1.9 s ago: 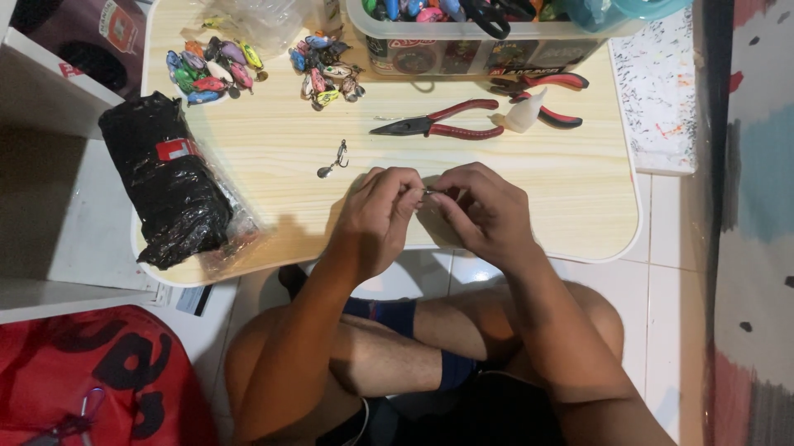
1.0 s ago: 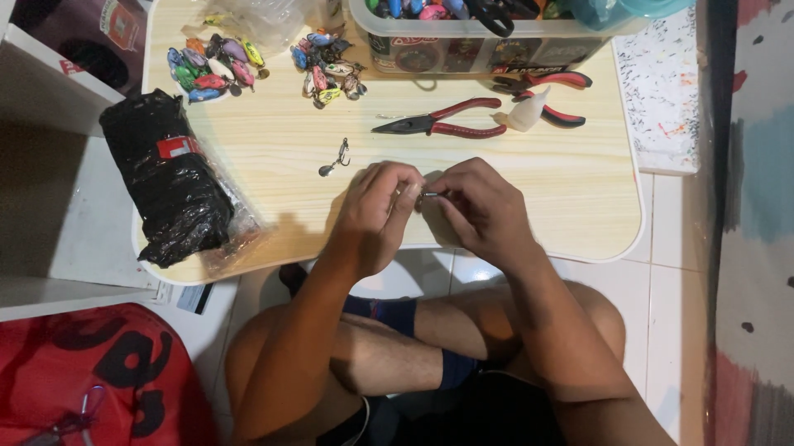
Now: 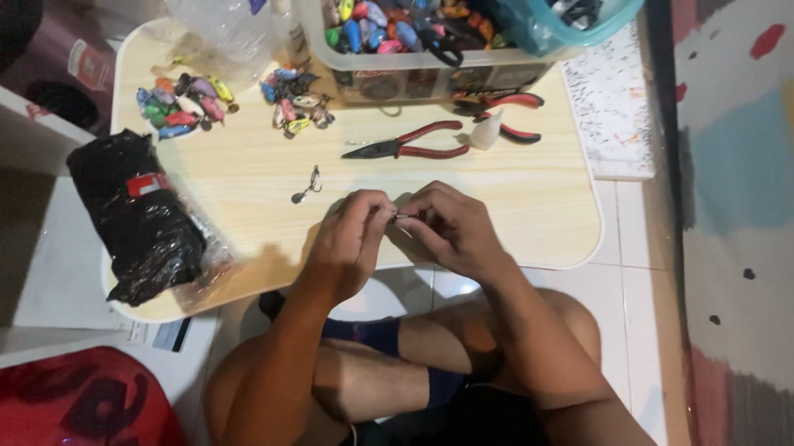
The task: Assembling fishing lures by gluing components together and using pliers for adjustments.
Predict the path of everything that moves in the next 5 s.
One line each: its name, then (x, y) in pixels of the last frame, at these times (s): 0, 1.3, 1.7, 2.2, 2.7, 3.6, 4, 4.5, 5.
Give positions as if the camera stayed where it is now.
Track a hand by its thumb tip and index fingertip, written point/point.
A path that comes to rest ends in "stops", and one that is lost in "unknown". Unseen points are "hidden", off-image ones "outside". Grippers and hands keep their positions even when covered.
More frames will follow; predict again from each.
metal fishing hook with spinner blade: (397, 217) (370, 183) (337, 219) (319, 226) (331, 211) (328, 208) (319, 201) (312, 206) (284, 197)
teal plastic tub of black and silver strips: (573, 20) outside (390, 97) (378, 159) (374, 167) stops
left hand: (384, 212)/(391, 212) (352, 187)/(361, 186) (315, 224)/(328, 217) (299, 222)/(307, 216) (314, 213)/(326, 213) (310, 209)/(325, 208) (302, 204)/(314, 202) (297, 208)/(310, 206) (262, 206)/(277, 204)
right hand: (404, 224)/(408, 216) (564, 47)/(594, 32) (464, 198)/(475, 186) (440, 222)/(444, 208) (479, 202)/(476, 160) (393, 162)/(394, 148) (409, 143)/(411, 135) (390, 142)/(395, 129) (359, 236)/(345, 224)

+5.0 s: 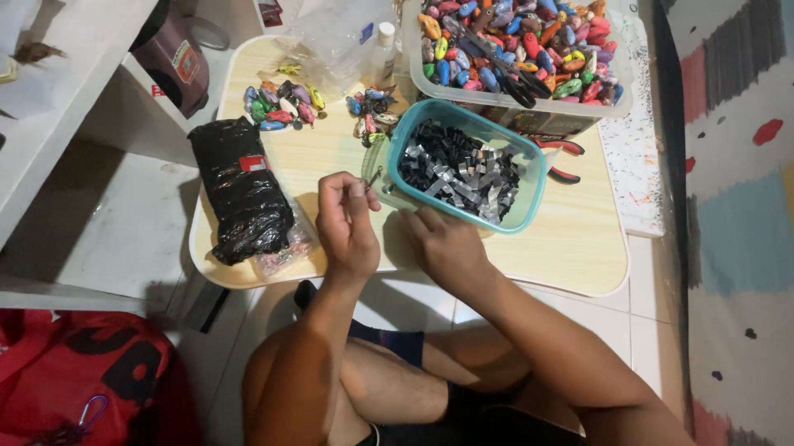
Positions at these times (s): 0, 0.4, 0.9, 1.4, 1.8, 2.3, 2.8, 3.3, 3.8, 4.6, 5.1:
metal fishing hook with spinner blade: (372, 181) (382, 182) (389, 188) (394, 197) (385, 194) (403, 183) (422, 186) (426, 189) (429, 190) (441, 206) (445, 204)
teal plastic tub of black and silver strips: (466, 167) (466, 167) (466, 167) (485, 171) (482, 165) (545, 61) outside (623, 2) outside stops
left hand: (355, 184)/(364, 186) (368, 182)/(374, 187) (377, 186)/(382, 191) (381, 193)/(387, 205) (366, 190)/(381, 201) (388, 186)/(393, 188) (410, 193)/(412, 190) (416, 191)/(417, 192) (417, 191)/(419, 196) (435, 206)/(435, 206) (442, 211)/(445, 192)
right hand: (413, 231)/(403, 219) (415, 224)/(405, 208) (486, 243)/(498, 222) (525, 240)/(526, 222) (518, 232)/(524, 221) (566, 168)/(587, 162) (613, 65)/(634, 61) (595, 78)/(619, 64) (602, 99)/(648, 70) (447, 227)/(448, 213) (456, 216)/(456, 211)

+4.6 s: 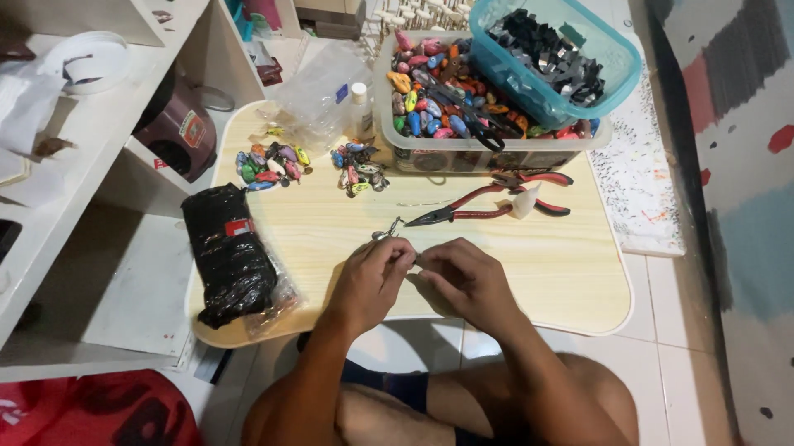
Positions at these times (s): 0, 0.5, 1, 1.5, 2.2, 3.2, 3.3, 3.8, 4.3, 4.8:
metal fishing hook with spinner blade: (416, 256) (419, 254) (419, 258) (422, 261) (423, 261) (424, 260) (424, 260) (420, 257) (394, 240) (400, 249)
left hand: (408, 258)/(411, 256) (415, 262)/(416, 244) (416, 265)/(419, 257) (418, 263)/(417, 257) (418, 266)/(418, 257) (417, 263)/(420, 256) (418, 263)/(420, 256) (412, 257)/(415, 253) (383, 241)/(386, 235) (392, 247)/(394, 242)
right hand: (424, 276)/(423, 262) (431, 265)/(431, 260) (436, 261)/(435, 256) (431, 267)/(429, 259) (431, 269)/(430, 259) (428, 269)/(427, 265) (429, 269)/(429, 265) (434, 263)/(432, 256) (422, 267)/(423, 249) (418, 264)/(419, 257)

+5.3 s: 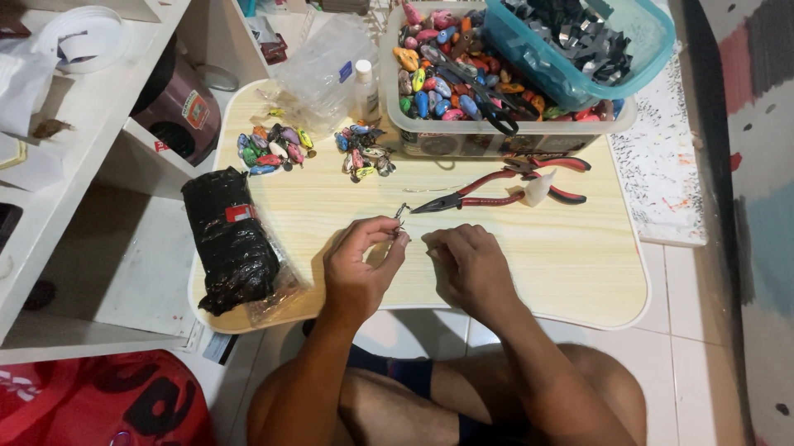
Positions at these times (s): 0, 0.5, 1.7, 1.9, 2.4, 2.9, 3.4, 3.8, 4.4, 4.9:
metal fishing hook with spinner blade: (393, 238) (398, 241) (408, 244) (409, 244) (411, 246) (416, 249) (420, 252) (428, 251) (427, 248) (373, 202)
small wide black sleeve piece: hidden hidden (426, 249) (425, 250) (425, 251) (426, 251) (428, 251) (432, 251) (430, 249) (376, 200)
left hand: (402, 238)/(395, 225) (412, 248)/(402, 231) (416, 254)/(400, 235) (413, 252)/(398, 234) (414, 254)/(400, 235) (419, 255)/(410, 242) (421, 256)/(416, 249) (420, 256)/(425, 255) (419, 253)/(425, 252) (368, 209)/(370, 206)

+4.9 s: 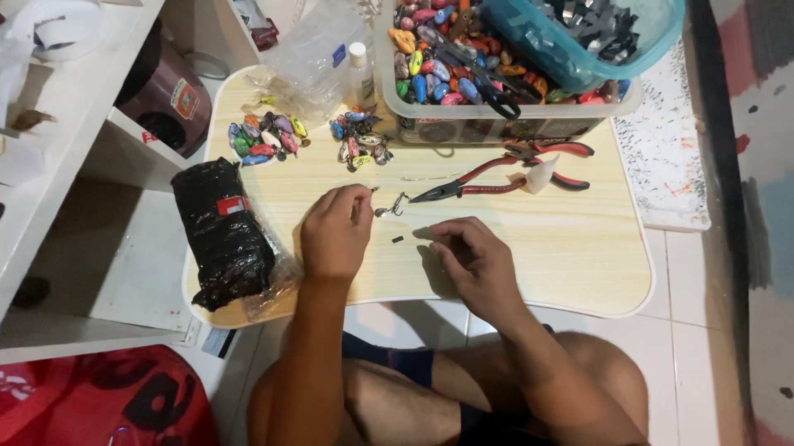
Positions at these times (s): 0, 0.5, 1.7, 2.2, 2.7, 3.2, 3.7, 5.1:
metal fishing hook with spinner blade: (393, 207) (392, 209) (416, 226) (420, 235) (423, 240) (425, 239) (430, 237) (423, 239)
small narrow black sleeve piece: (397, 239) hidden (432, 243) (446, 234) (436, 238) (431, 237) stops
left hand: (365, 199)/(367, 196) (396, 215)/(389, 205) (408, 226)/(412, 220) (407, 239)/(413, 224) (412, 243)/(421, 237) (413, 245)/(426, 235) (417, 250)/(426, 247) (416, 241)/(414, 232)
right hand: (434, 248)/(432, 233) (407, 254)/(401, 246) (447, 249)/(443, 242) (447, 242)/(442, 229) (440, 245)/(438, 235) (437, 248)/(435, 246) stops

